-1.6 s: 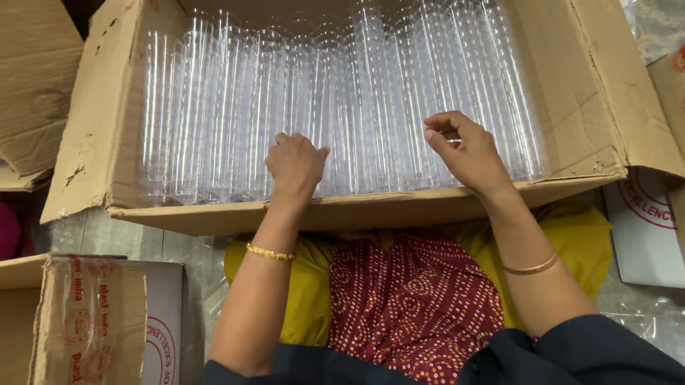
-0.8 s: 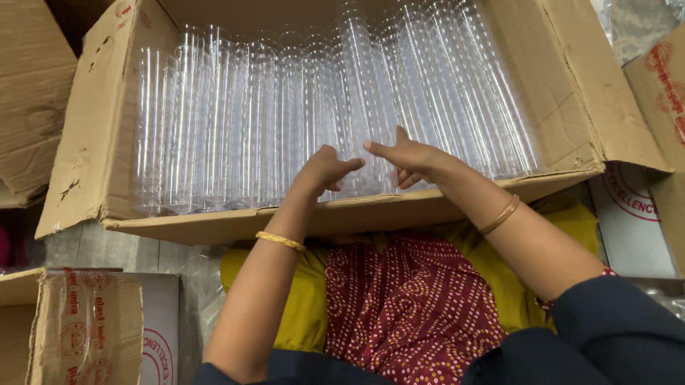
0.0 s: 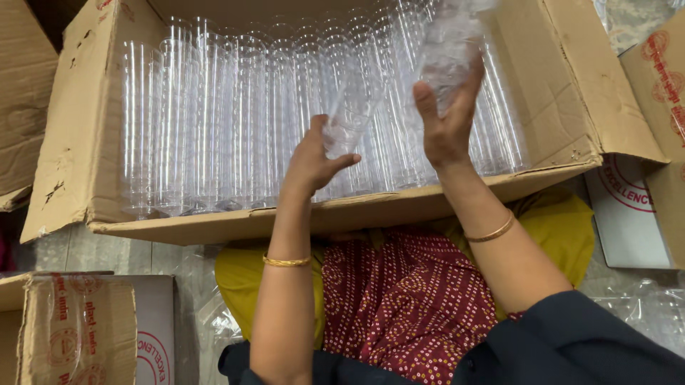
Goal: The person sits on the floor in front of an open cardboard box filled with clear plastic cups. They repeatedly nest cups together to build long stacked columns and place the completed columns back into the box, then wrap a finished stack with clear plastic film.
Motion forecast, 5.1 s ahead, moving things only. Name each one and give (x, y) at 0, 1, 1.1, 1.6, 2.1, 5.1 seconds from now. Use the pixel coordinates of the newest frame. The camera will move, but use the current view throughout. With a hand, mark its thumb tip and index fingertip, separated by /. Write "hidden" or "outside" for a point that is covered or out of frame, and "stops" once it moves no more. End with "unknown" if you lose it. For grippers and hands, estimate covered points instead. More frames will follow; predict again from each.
long stack of clear plastic cups: (452, 48) (447, 41) (448, 42) (388, 46) (330, 66) (334, 36)
short stack of clear plastic cups: (349, 115) (382, 122) (381, 123) (360, 116) (333, 122) (302, 110)
left hand: (360, 157)/(329, 116) (378, 176)/(354, 137) (380, 172)/(356, 138) (377, 146)/(349, 122) (361, 138)/(320, 117) (315, 146)/(271, 106)
right hand: (420, 87)/(469, 44) (416, 92)/(449, 42) (415, 89)/(443, 41) (375, 126)/(416, 48) (363, 151)/(363, 97) outside

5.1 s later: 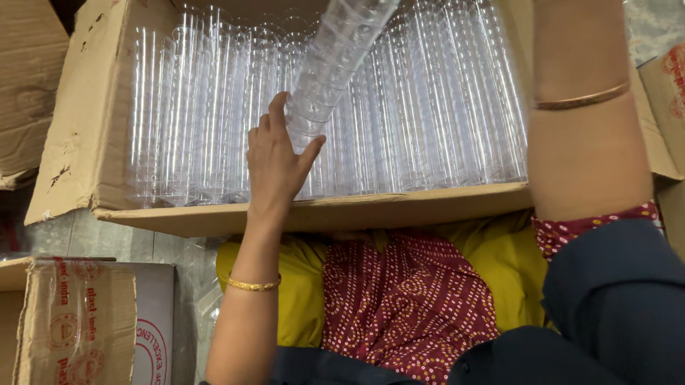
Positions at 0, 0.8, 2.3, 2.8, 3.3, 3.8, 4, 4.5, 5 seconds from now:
long stack of clear plastic cups: (348, 32) (386, 46) (444, 69) (464, 73) (465, 72) (385, 58) (208, 51) (145, 100) (145, 100)
short stack of clear plastic cups: (311, 105) (374, 122) (383, 132) (389, 133) (385, 131) (331, 117) (191, 123) (135, 169) (135, 169)
clear plastic cup: hidden hidden hidden hidden (542, 33) (470, 90) (445, 109) (387, 143) hidden
left hand: (322, 142)/(280, 100) (385, 149)/(362, 108) (382, 163)/(364, 103) (379, 169)/(372, 107) (374, 166)/(366, 107) (333, 149)/(309, 94) (220, 142)/(163, 92) (269, 140)/(243, 117) (359, 137)/(321, 120)
right hand: outside (390, 153)/(379, 114) (451, 110)/(475, 78) (582, 40)/(576, 26) outside/(575, 12) unknown

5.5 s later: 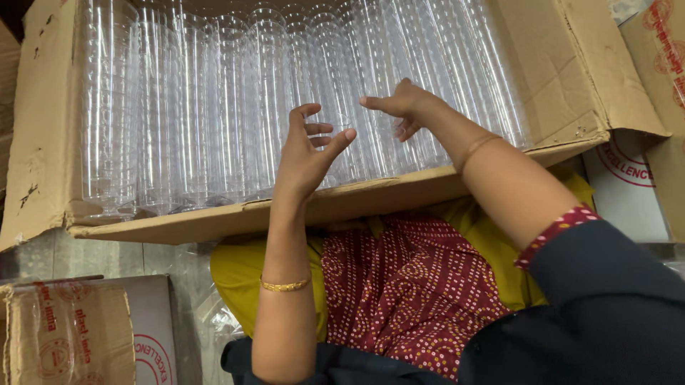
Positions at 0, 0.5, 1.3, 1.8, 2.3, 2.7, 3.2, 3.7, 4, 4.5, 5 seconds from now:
long stack of clear plastic cups: (387, 86) (389, 42) (337, 61) (436, 64) (436, 65) (427, 67) (474, 51) (370, 160) (525, 42) (301, 53) (237, 44)
left hand: (353, 133)/(314, 106) (353, 130)/(311, 103) (353, 144)/(302, 79) (373, 169)/(355, 94) (362, 164)/(344, 97) (367, 167)/(357, 96) (359, 160)/(343, 93) (357, 147)/(328, 84) (356, 135)/(306, 85) (344, 130)/(298, 90) (325, 122)/(270, 83)
right hand: (362, 104)/(398, 109) (383, 83)/(391, 56) (368, 139)/(368, 84) (433, 76)/(425, 44) (408, 100)/(419, 56) (393, 109)/(411, 54) (469, 61)/(452, 47) (385, 199)/(367, 157) (465, 94)/(447, 69) (370, 105)/(358, 83) (361, 189)/(349, 151)

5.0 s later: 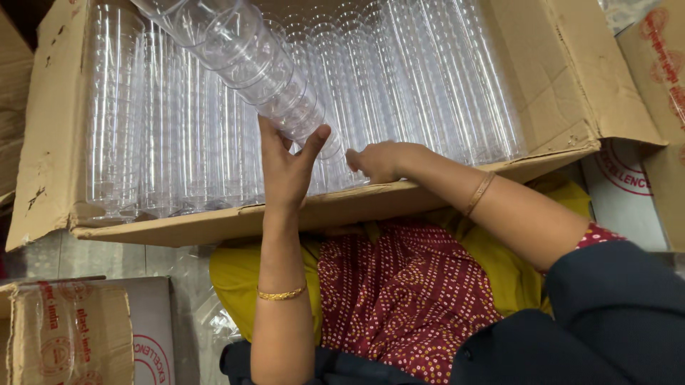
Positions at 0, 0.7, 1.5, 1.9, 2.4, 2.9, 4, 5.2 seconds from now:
long stack of clear plastic cups: (241, 53) (168, 103) (302, 61) (324, 64) (353, 55) (370, 61) (321, 100) hidden
clear plastic film bag: (216, 319) (216, 319) (216, 319) (216, 319) (216, 319) (216, 319) (216, 319) (216, 285)
left hand: (326, 129)/(273, 91) (298, 130)/(251, 101) (336, 140)/(290, 105) (342, 150)/(297, 109) (342, 157)/(305, 108) (344, 162)/(315, 110) (323, 144)/(300, 129) (250, 305)/(238, 298)
right hand: (362, 194)/(351, 157) (359, 120)/(346, 129) (355, 145)/(352, 98) (343, 151)/(338, 115) (358, 124)/(376, 64) (398, 72)/(421, 32) (373, 155)/(369, 126) (394, 138)/(387, 114)

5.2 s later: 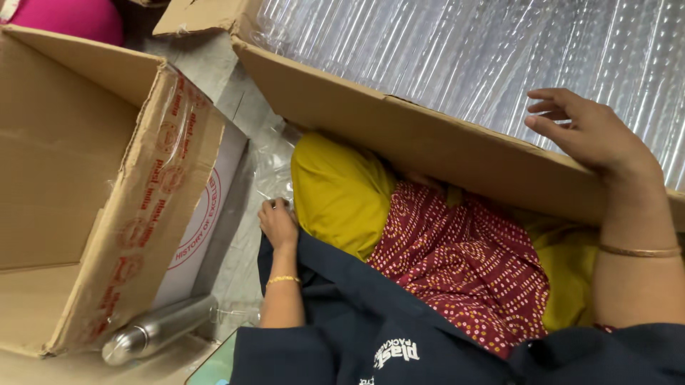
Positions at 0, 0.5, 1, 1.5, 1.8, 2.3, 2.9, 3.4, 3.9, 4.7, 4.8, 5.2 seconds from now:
clear plastic film bag: (273, 171) (256, 131) (356, 187) (391, 168) (398, 182) (429, 178) (422, 174) (421, 183) (422, 188) (347, 166) (339, 174) (343, 191)
left hand: (291, 204)/(285, 193) (276, 166)/(288, 152) (325, 162)/(323, 154) (342, 157)/(347, 149) (356, 156)/(347, 168) (357, 154)/(356, 145) (351, 149)/(348, 149) (356, 152)/(349, 162) (390, 183)/(373, 132) (228, 150)/(233, 157) (225, 166)/(230, 172) (226, 174)/(203, 163)
right hand: (529, 121)/(534, 95) (509, 114)/(508, 95) (403, 193)/(402, 196) (451, 159)/(437, 163) (434, 203)/(465, 118) (505, 158)/(497, 154) (487, 160)/(477, 167) (486, 156)/(480, 186) (458, 181)/(460, 205) (479, 166)/(465, 155) (458, 168)/(447, 154) (422, 171)/(422, 178)

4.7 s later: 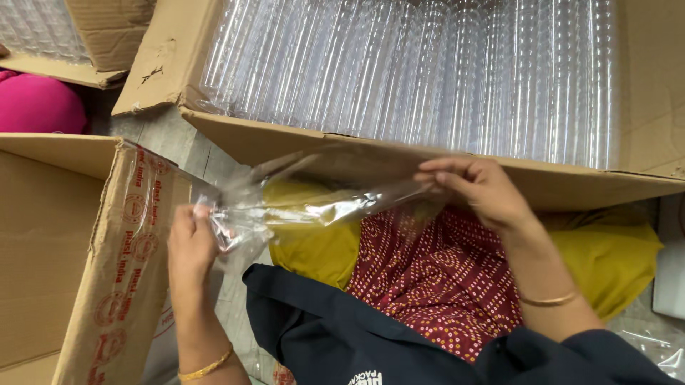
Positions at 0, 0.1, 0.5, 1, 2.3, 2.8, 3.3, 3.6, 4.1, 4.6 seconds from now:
large cardboard box of clear cups: (412, 73) (412, 73) (412, 73) (412, 73) (412, 73) (376, 64) (350, 53) (357, 58) (397, 63) (397, 63)
clear plastic film bag: (316, 201) (312, 209) (320, 225) (329, 232) (294, 218) (284, 222) (280, 201) (285, 230) (318, 223) (316, 232)
left hand: (201, 207)/(208, 212) (203, 221)/(209, 227) (205, 229)/(181, 223) (337, 237)/(294, 202) (314, 163)/(313, 169) (284, 139)/(295, 167) (276, 117)/(286, 139) (307, 173)/(297, 164) (338, 181)/(333, 168) (357, 215)/(356, 204)
right hand: (441, 177)/(427, 169) (424, 182)/(411, 171) (392, 190)/(395, 197) (384, 205)/(384, 207) outside (602, 128)/(626, 123) (579, 113)/(599, 118) (684, 101)/outside (381, 198)/(373, 197) (365, 208)/(352, 201)

